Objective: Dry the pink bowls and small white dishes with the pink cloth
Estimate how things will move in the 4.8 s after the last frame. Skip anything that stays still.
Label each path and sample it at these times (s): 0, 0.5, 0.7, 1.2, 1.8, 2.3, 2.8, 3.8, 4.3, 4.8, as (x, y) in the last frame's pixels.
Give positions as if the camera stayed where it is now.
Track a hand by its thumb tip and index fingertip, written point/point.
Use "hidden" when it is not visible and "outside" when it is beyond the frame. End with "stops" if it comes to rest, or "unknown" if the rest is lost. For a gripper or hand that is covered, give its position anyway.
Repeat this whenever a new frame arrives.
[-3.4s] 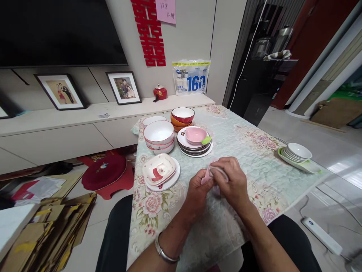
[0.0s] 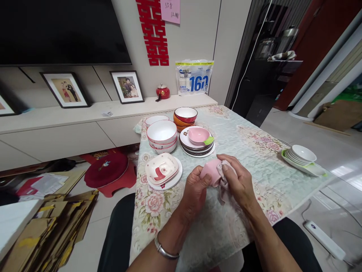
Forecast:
pink bowl with green leaf handle: (212, 172) (212, 171) (213, 168) (205, 175) (212, 184) (209, 181) (207, 175) (200, 172) (203, 172) (214, 183)
pale pink cloth: (225, 177) (230, 184) (229, 178) (221, 188) (213, 174) (211, 180) (212, 189) (219, 190) (221, 179) (219, 171)
left hand: (211, 175)/(210, 174) (206, 167)/(207, 162) (206, 166)/(208, 163) (201, 164)/(208, 164) (202, 162)/(222, 163) (206, 166)/(215, 165) (202, 164)/(209, 172) (194, 166)/(196, 160) (198, 166)/(201, 163) (210, 170)/(211, 166)
right hand: (223, 165)/(217, 158) (226, 163)/(222, 156) (226, 162)/(225, 154) (214, 176)/(208, 166) (217, 177)/(215, 157) (210, 181)/(202, 174) (206, 188)/(202, 184) (211, 182)/(212, 181) (215, 167)/(215, 169) (215, 170)/(217, 175)

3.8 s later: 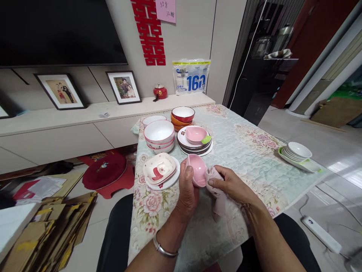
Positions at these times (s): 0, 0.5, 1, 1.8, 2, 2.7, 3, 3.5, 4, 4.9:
pink bowl with green leaf handle: (197, 171) (200, 171) (211, 182) (217, 184) (214, 181) (212, 176) (221, 188) (214, 178) (218, 183) (214, 177)
pale pink cloth: (217, 189) (218, 178) (216, 170) (224, 169) (222, 169) (219, 170) (220, 172) (219, 169) (228, 165) (224, 169)
left hand: (192, 165)/(193, 160) (195, 166)/(199, 162) (207, 169)/(209, 165) (207, 166)/(221, 170) (206, 166)/(218, 170) (219, 180)/(212, 167) (219, 181)/(221, 171) (218, 177)/(214, 169) (213, 174)/(219, 169) (217, 186)/(212, 164)
right hand: (208, 181)/(209, 180) (212, 166)/(213, 167) (213, 168)/(215, 173) (217, 167)/(222, 174) (217, 167)/(221, 175) (214, 168)/(216, 172) (217, 170)/(214, 169) (213, 169)/(217, 171) (225, 160)/(220, 156) (217, 165)/(220, 170)

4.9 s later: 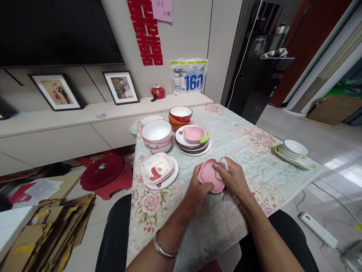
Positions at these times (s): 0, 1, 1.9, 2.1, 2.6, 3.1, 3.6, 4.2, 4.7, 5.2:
pink bowl with green leaf handle: (211, 176) (207, 174) (213, 185) (215, 182) (216, 184) (214, 179) (205, 175) (206, 174) (209, 171) (208, 171)
pale pink cloth: (222, 168) (215, 168) (213, 173) (219, 169) (218, 171) (224, 167) (207, 171) (210, 168) (211, 180) (211, 179)
left hand: (215, 184)/(209, 163) (216, 183)/(210, 166) (216, 185)/(214, 171) (216, 180)/(213, 167) (215, 190)/(214, 171) (212, 183)/(212, 171) (213, 189)/(209, 168) stops
right hand: (214, 164)/(217, 169) (213, 166)/(210, 162) (213, 171)/(205, 164) (215, 167)/(215, 170) (212, 170)/(212, 169) (222, 159)/(220, 161) (208, 175)/(203, 171) (214, 169)/(213, 166) (212, 181)/(206, 186) (211, 179)/(205, 183)

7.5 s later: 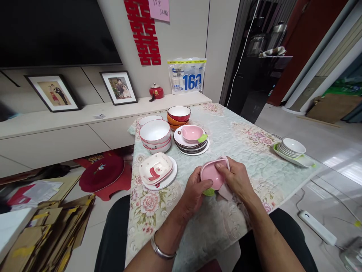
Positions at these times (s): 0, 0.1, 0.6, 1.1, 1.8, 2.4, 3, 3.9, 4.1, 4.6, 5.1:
pink bowl with green leaf handle: (213, 175) (212, 179) (202, 180) (206, 178) (204, 180) (203, 178) (197, 176) (199, 176) (197, 174) (200, 174) (227, 160)
pale pink cloth: (225, 181) (226, 183) (212, 173) (213, 166) (216, 182) (220, 184) (213, 189) (215, 199) (214, 206) (215, 200) (215, 188)
left hand: (213, 182)/(212, 168) (212, 181)/(212, 169) (201, 169)/(199, 166) (207, 173)/(205, 167) (201, 169)/(200, 163) (200, 168)/(198, 163) (200, 167)/(200, 166) (198, 167)/(197, 164) (197, 166)/(194, 162) (201, 173)/(197, 163) (219, 185)/(214, 166)
right hand: (218, 163)/(220, 170) (217, 165)/(220, 171) (207, 165)/(208, 167) (214, 166)/(210, 164) (207, 170)/(209, 174) (215, 162)/(210, 167) (211, 164)/(208, 162) (208, 168)/(212, 177) (207, 173)/(204, 168) (211, 167)/(208, 165) (230, 160)/(233, 165)

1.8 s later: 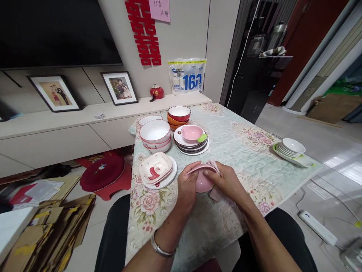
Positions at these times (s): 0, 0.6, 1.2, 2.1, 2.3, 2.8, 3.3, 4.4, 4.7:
pink bowl with green leaf handle: (203, 179) (202, 177) (197, 176) (199, 175) (196, 173) (199, 173) (227, 160) hidden hidden
pale pink cloth: (215, 181) (219, 183) (213, 188) (214, 198) (214, 205) (214, 199) (215, 187) stops
left hand: (200, 168)/(200, 162) (199, 168)/(198, 162) (199, 167)/(200, 165) (198, 166)/(196, 163) (196, 165)/(194, 162) (200, 172)/(197, 163) (218, 184)/(213, 166) (216, 188)/(220, 178) (216, 187)/(220, 178)
right hand: (206, 169)/(209, 173) (214, 162)/(210, 166) (210, 163)/(207, 162) (208, 168)/(211, 177) (207, 173)/(203, 167) (211, 167)/(208, 165) (229, 160)/(233, 164) unknown

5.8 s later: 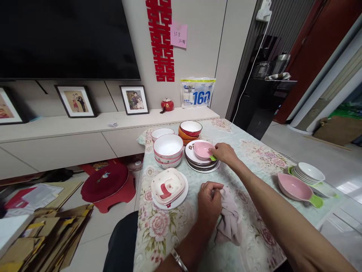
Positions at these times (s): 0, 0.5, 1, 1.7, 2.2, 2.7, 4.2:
pink bowl with green leaf handle: (204, 150) (217, 165) (214, 184) (215, 186) (215, 187) (224, 197) (221, 192)
pale pink cloth: (228, 216) (228, 216) (228, 216) (229, 177) (212, 188) (219, 177) (226, 189)
left hand: (216, 191)/(223, 188) (201, 174)/(209, 170) (203, 175)/(210, 172) (203, 175)/(212, 171) (205, 176)/(216, 173) (215, 182)/(223, 183) (219, 185)/(221, 175)
right hand: (211, 150)/(213, 152) (226, 161)/(229, 165) (229, 197)/(223, 189) (234, 176)/(232, 171) (216, 192)/(210, 193) (218, 177)/(215, 172) (225, 176)/(225, 184)

